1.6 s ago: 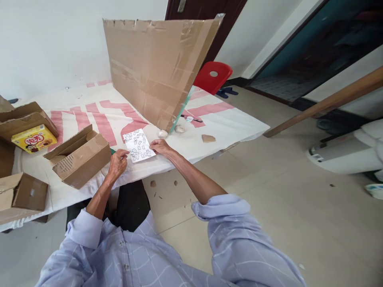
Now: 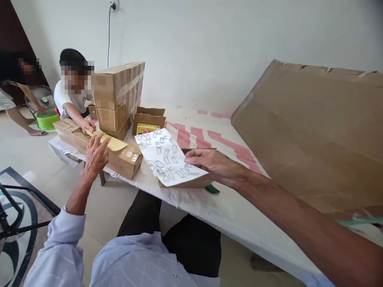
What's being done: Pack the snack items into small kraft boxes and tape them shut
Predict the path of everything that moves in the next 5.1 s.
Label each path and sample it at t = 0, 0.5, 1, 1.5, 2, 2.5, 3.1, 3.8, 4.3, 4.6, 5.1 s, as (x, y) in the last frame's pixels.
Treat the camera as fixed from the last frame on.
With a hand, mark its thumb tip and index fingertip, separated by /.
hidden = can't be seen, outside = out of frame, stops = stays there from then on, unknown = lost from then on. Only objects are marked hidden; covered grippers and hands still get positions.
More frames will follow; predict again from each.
white paper with drawings: (168, 157) (119, 139) (101, 134) (94, 139) (86, 130) (86, 130) hidden hidden hidden hidden hidden
yellow paper sheet: (111, 141) (82, 164) (102, 183) (105, 185) (106, 185) (112, 170) (178, 197) (231, 203) (248, 205) (257, 207) (258, 210)
small open kraft box: (194, 177) (194, 177) (194, 177) (194, 177) (194, 177) (194, 177) (194, 177) (194, 177) (194, 177) (213, 161) (200, 176)
left hand: (104, 152)/(111, 140) (67, 167)/(69, 168) (88, 182)/(89, 186) (93, 183)/(93, 188) (93, 183)/(94, 188) (106, 180)/(102, 181) (162, 193)/(167, 203) (187, 200)/(193, 199) (169, 172)/(161, 156) (176, 168)/(172, 150) (163, 184)/(165, 157)
right hand: (181, 163)/(186, 161) (130, 145)/(134, 141) (111, 141)/(118, 136) (105, 141)/(108, 137) (104, 140)/(104, 136) (125, 165)/(130, 171) (199, 197)/(183, 199) (251, 209)/(244, 211) unknown

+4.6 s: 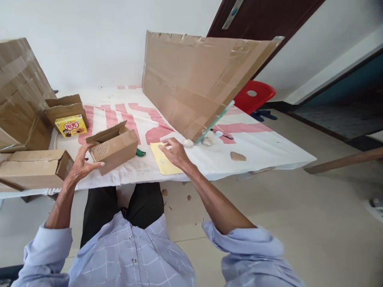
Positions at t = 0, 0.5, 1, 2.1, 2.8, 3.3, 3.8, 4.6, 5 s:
small open kraft box: (114, 148) (113, 169) (110, 167) (76, 140) hidden hidden (72, 108) stops
small taped kraft box: (37, 169) (37, 169) (37, 169) (37, 169) (37, 169) (37, 169) (37, 169) (74, 168) (89, 168)
green utility knife: (141, 152) (141, 152) (141, 152) (141, 152) (141, 152) (141, 152) (141, 152) (127, 149) (125, 151)
left hand: (103, 162)/(95, 146) (96, 185)/(89, 157) (91, 185)/(89, 160) (95, 160)/(86, 153) unknown
right hand: (158, 146)/(159, 143) (133, 182)/(131, 189) (127, 176)/(123, 170) (87, 148)/(91, 127) (113, 164)/(110, 163) (114, 162)/(112, 163) (115, 163)/(111, 164) (131, 153)/(129, 152) (116, 151)/(115, 151)

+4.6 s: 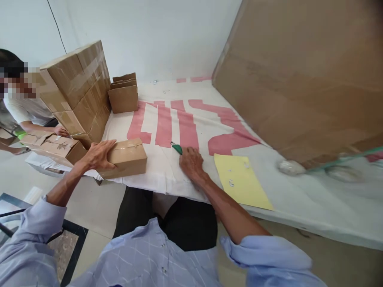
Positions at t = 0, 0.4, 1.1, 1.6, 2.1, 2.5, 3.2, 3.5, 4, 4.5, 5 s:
small taped kraft box: (123, 158) (138, 162) (136, 164) (138, 166) (138, 164) (139, 166) (139, 168) (139, 168) (138, 169) (138, 168) (137, 163)
strip of clear tape: hidden hidden hidden hidden hidden hidden hidden hidden hidden (144, 142) (251, 147)
left hand: (114, 168)/(118, 144) (121, 164)/(112, 150) (120, 165)/(111, 160) (122, 166)/(119, 162) (127, 171)/(122, 151) (128, 175)/(122, 153) (126, 173)/(123, 156) (124, 174)/(122, 165) (125, 171)/(122, 156) (124, 171)/(122, 161) (124, 165)/(121, 154)
right hand: (183, 155)/(180, 152) (170, 151)/(167, 150) (153, 159)/(159, 155) (158, 158)/(165, 159) (157, 156)/(161, 158) (175, 151)/(184, 154) (156, 158)/(155, 160) (157, 158)/(156, 161) (149, 152)/(142, 148) (145, 141)/(149, 145) (250, 144)/(249, 150)

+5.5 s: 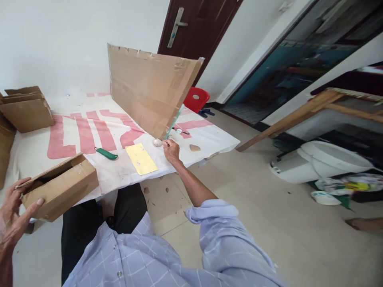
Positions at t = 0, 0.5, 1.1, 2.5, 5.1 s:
small taped kraft box: (61, 188) (59, 187) (65, 189) (69, 189) (56, 188)
green snack canister: hidden hidden hidden (69, 192) (38, 159)
left hand: (41, 197)/(35, 186) (38, 196)/(33, 184) (25, 196)/(34, 187) (51, 226)/(34, 183) unknown
right hand: (163, 142)/(160, 144) (160, 138)/(158, 141) (157, 145)/(157, 148) (82, 188)/(75, 184) (51, 138)/(53, 148)

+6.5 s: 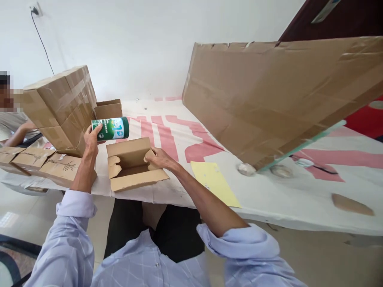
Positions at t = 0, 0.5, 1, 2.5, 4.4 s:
small taped kraft box: (134, 166) (135, 166) (136, 165) (119, 160) (113, 117)
right hand: (145, 159)/(144, 156) (146, 157)/(153, 158) (147, 155)/(158, 159) (140, 165)/(139, 143) (168, 166)/(168, 161)

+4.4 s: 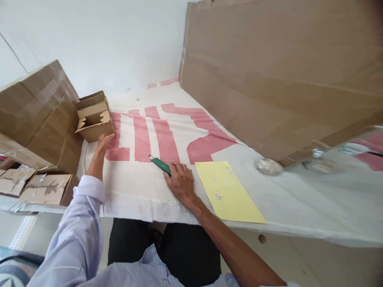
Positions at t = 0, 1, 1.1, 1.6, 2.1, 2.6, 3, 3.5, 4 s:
small taped kraft box: (96, 124) (93, 132) stops
small kraft box with scribbles: (48, 191) (93, 198) (107, 202) (107, 209) (107, 209) (112, 208) (113, 206) (113, 205) (105, 224)
green utility knife: (160, 165) (161, 170) (160, 170) (160, 170) (161, 173) (149, 199) stops
left hand: (117, 132)/(113, 133) (103, 206)/(100, 172) (114, 209)/(109, 172) (53, 210)/(58, 179) (55, 204)/(64, 177) (96, 206)/(90, 179) (97, 207)/(91, 180) (95, 203)/(89, 180) (101, 206)/(102, 201)
right hand: (168, 172)/(167, 166) (167, 173)/(168, 169) (168, 173)/(168, 169) (169, 173)/(169, 170) (169, 176)/(169, 173) (121, 177)/(115, 172) (103, 184)/(102, 186) (100, 180)/(101, 185) (99, 208)/(107, 206)

